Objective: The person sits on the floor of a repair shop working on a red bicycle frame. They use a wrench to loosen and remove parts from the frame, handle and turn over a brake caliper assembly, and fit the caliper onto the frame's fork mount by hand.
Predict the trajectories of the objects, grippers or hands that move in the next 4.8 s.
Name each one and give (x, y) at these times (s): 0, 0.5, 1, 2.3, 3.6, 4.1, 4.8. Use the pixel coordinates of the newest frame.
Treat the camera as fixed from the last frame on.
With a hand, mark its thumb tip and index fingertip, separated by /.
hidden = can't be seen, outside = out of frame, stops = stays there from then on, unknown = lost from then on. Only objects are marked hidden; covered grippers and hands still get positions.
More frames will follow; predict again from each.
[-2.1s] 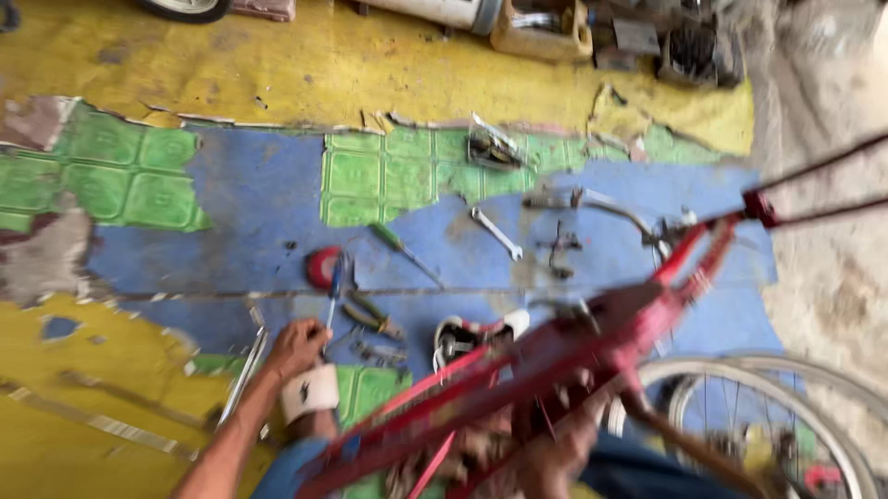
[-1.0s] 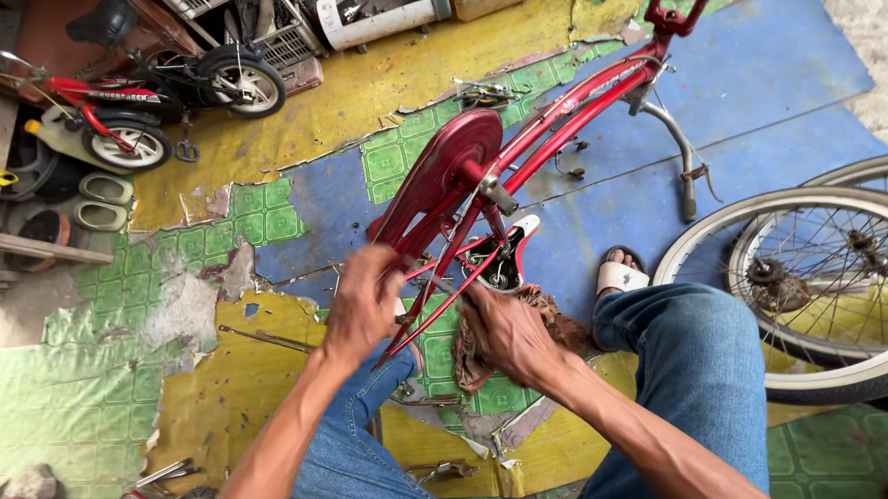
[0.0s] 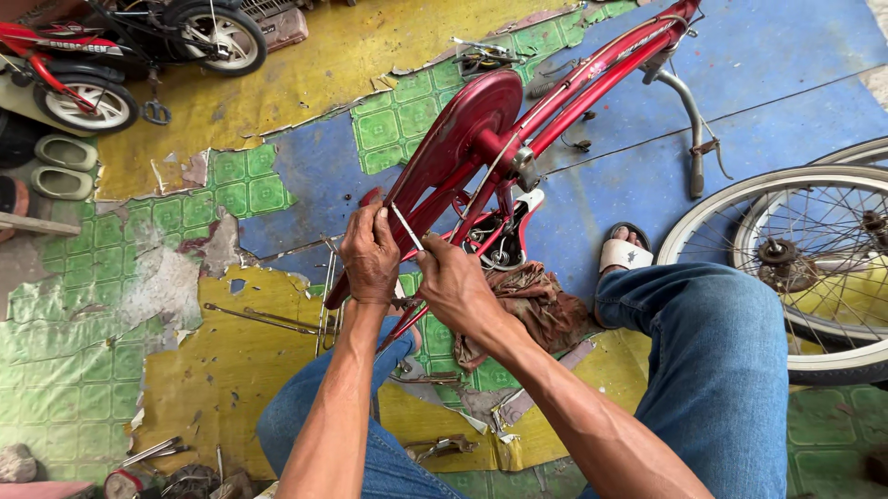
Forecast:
blue-handled screwdriver: (420, 247) (425, 250) (427, 249) (443, 244) (467, 251) (463, 257) (453, 276)
left hand: (382, 210)/(380, 203) (375, 214)/(376, 207) (379, 217)/(377, 209) (388, 206)/(387, 202) (398, 219)/(381, 196) (399, 218)/(388, 207) (387, 237)/(369, 227)
right hand: (423, 251)/(423, 249) (432, 256)/(423, 251) (431, 255)/(429, 247) (455, 238)/(440, 245) (471, 260)/(468, 246) (468, 271)/(465, 255) (464, 295)/(460, 270)

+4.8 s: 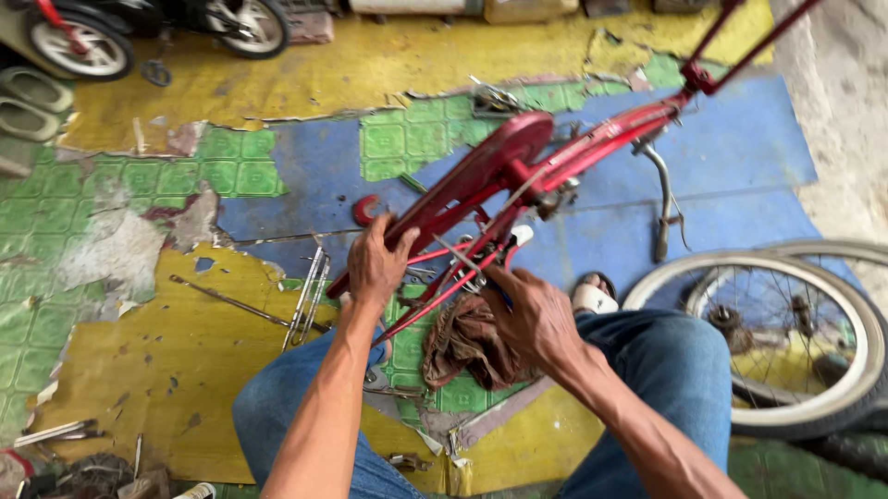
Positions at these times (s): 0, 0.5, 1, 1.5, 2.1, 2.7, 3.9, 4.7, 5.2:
red bicycle frame: (524, 177) (521, 182) (522, 178) (525, 178) (525, 179) (517, 183) (545, 181) (538, 170) (516, 156)
blue-handled screwdriver: (480, 272) (491, 319) (497, 278) (486, 248) (491, 236) (511, 232) (546, 235) (532, 226) (525, 229)
left hand: (415, 231)/(397, 219) (385, 253)/(387, 229) (431, 221)/(411, 204) (439, 210)/(422, 208) (439, 208)/(422, 212) (441, 211)/(418, 214) (495, 142)/(490, 138) (498, 152)/(481, 150) (492, 148)/(474, 143)
right hand: (487, 290)/(486, 268) (497, 340)/(497, 315) (501, 302)/(505, 277) (493, 273)/(493, 248) (499, 258)/(499, 231) (520, 257)/(518, 231) (552, 259)/(551, 232) (541, 253)/(541, 225) (530, 247)/(532, 221)

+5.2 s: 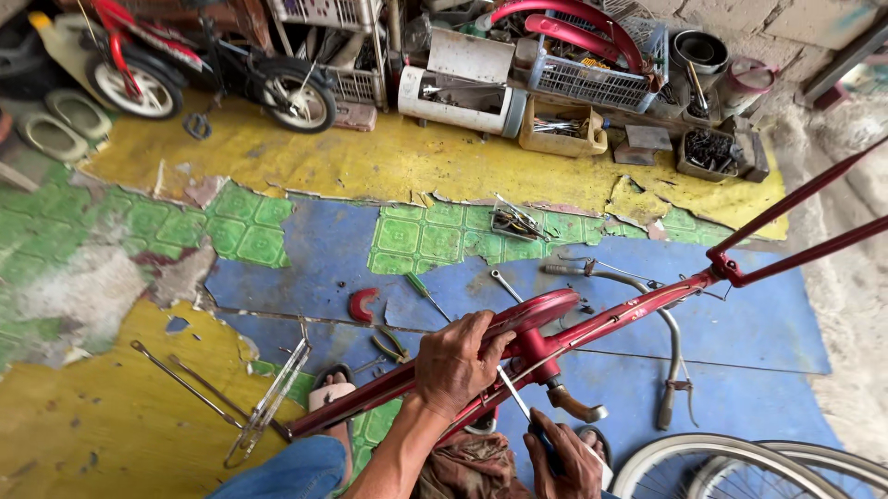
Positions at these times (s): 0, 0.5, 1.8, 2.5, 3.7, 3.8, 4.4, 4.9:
blue-handled screwdriver: (527, 414) (529, 412) (537, 438) (504, 441) (505, 436) (504, 436) (502, 439) (495, 437)
left hand: (510, 334)/(491, 320) (514, 339)/(496, 326) (393, 411)/(372, 375) (406, 374)/(401, 356) (442, 379)/(434, 360) (440, 382)/(432, 361) (431, 381)/(425, 360) (429, 388)/(415, 367)
right hand: (529, 436)/(536, 408) (531, 432)/(536, 408) (537, 463)/(542, 438) (507, 466)/(510, 435) (508, 464)/(511, 433) (507, 464)/(510, 432) (505, 465)/(506, 433) (498, 464)/(500, 430)

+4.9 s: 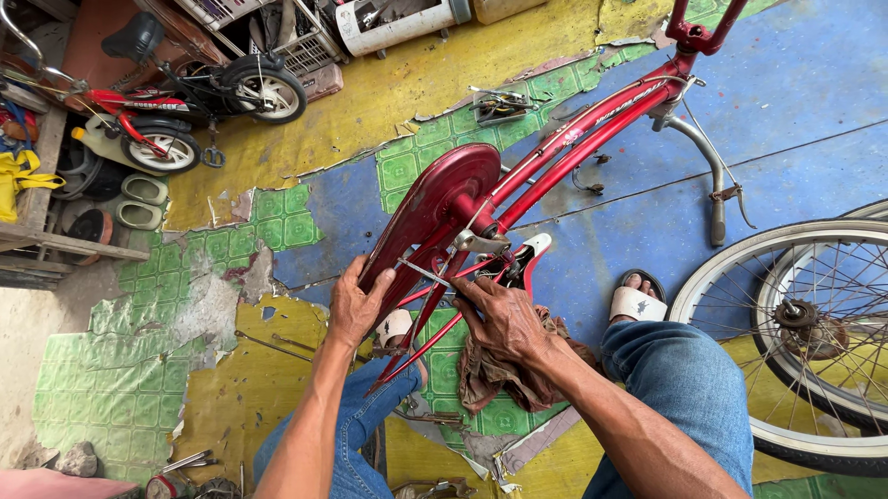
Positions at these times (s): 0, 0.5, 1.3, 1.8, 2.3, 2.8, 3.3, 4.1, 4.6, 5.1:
red bicycle frame: (473, 212) (474, 214) (475, 213) (471, 213) (467, 214) (473, 214) (475, 216) (479, 223) (479, 210) (496, 190)
blue-handled screwdriver: (450, 286) (449, 286) (441, 285) (468, 278) (550, 294) (575, 293) (559, 252) (498, 149) hidden hidden
brown cloth rag: (516, 365) (516, 365) (516, 365) (516, 365) (516, 365) (516, 365) (516, 365) (516, 348) (488, 332) (450, 272)
left hand: (391, 269)/(384, 259) (388, 268)/(385, 258) (390, 269)/(386, 258) (404, 249)/(393, 240) (442, 214)/(401, 211) (463, 280)/(440, 254) (467, 266)/(455, 259) (468, 270)/(457, 257) (467, 264)/(458, 250) (449, 291)/(452, 286)
right hand: (458, 306)/(453, 279) (460, 308)/(455, 279) (457, 305)/(449, 276) (474, 302)/(470, 278) (546, 310)/(549, 302) (575, 310)/(587, 305) (570, 267)/(577, 270) (529, 303)/(547, 301) (525, 303)/(515, 299) (476, 180)/(463, 171)

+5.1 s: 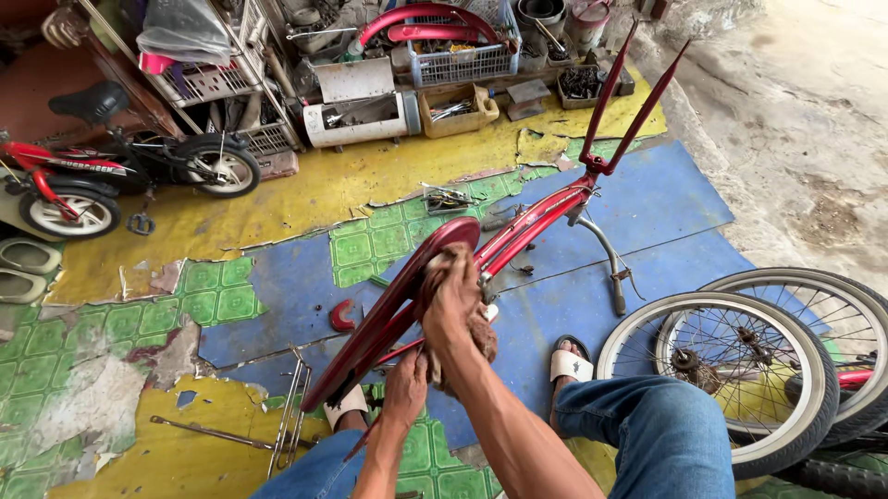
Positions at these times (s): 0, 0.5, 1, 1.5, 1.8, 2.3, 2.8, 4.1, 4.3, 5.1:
red bicycle frame: (465, 263) (465, 274) (467, 274) (466, 273) (465, 272) (465, 274) (465, 271) (462, 274) (461, 275) (445, 276)
brown cloth rag: (465, 313) (448, 323) (441, 324) (458, 318) (450, 315) (433, 322) (480, 327) (486, 291) (487, 270) (506, 297)
right hand: (461, 250)/(449, 243) (411, 294)/(440, 263) (405, 286)/(441, 257) (438, 263)/(446, 256) (417, 284)/(448, 259) (437, 317)/(438, 299) (512, 262)/(505, 255) (478, 227)/(479, 214) (475, 246)/(470, 223) (501, 275)/(504, 271)

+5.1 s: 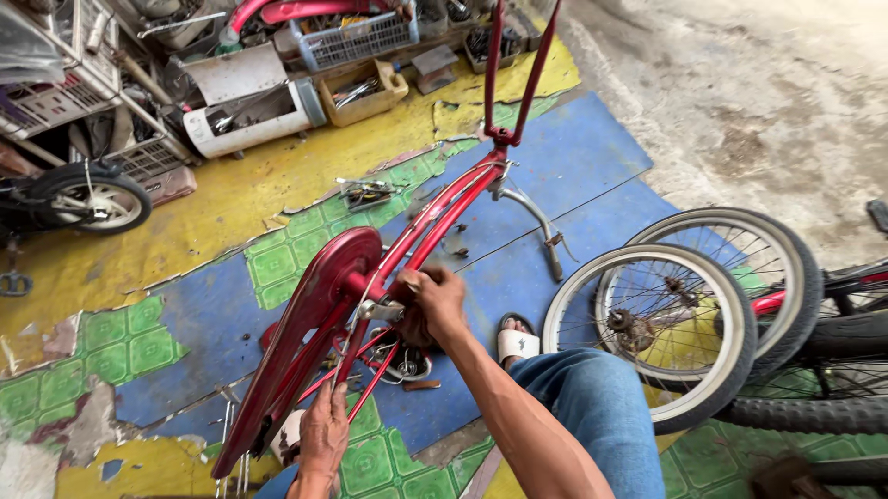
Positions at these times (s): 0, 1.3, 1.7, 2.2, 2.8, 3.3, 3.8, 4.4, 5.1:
red bicycle frame: (364, 286) (368, 276) (366, 277) (366, 277) (371, 274) (376, 273) (380, 268) stops
brown cloth rag: (418, 305) (433, 400) (459, 405) (501, 388) (433, 453) (373, 388) (400, 390) (421, 354) (398, 373)
left hand: (342, 388)/(337, 381) (393, 404)/(400, 391) (399, 439)/(391, 422) (408, 447)/(399, 433) (350, 436)/(334, 422) (344, 397)/(338, 386) (352, 391)/(348, 384) stops
right hand: (423, 273)/(426, 267) (399, 446)/(393, 406) (505, 357)/(491, 356) (523, 359)/(514, 353) (420, 378)/(416, 351) (362, 366)/(354, 332) (395, 346)/(387, 336) (399, 306)/(402, 293) (388, 316)/(392, 287)

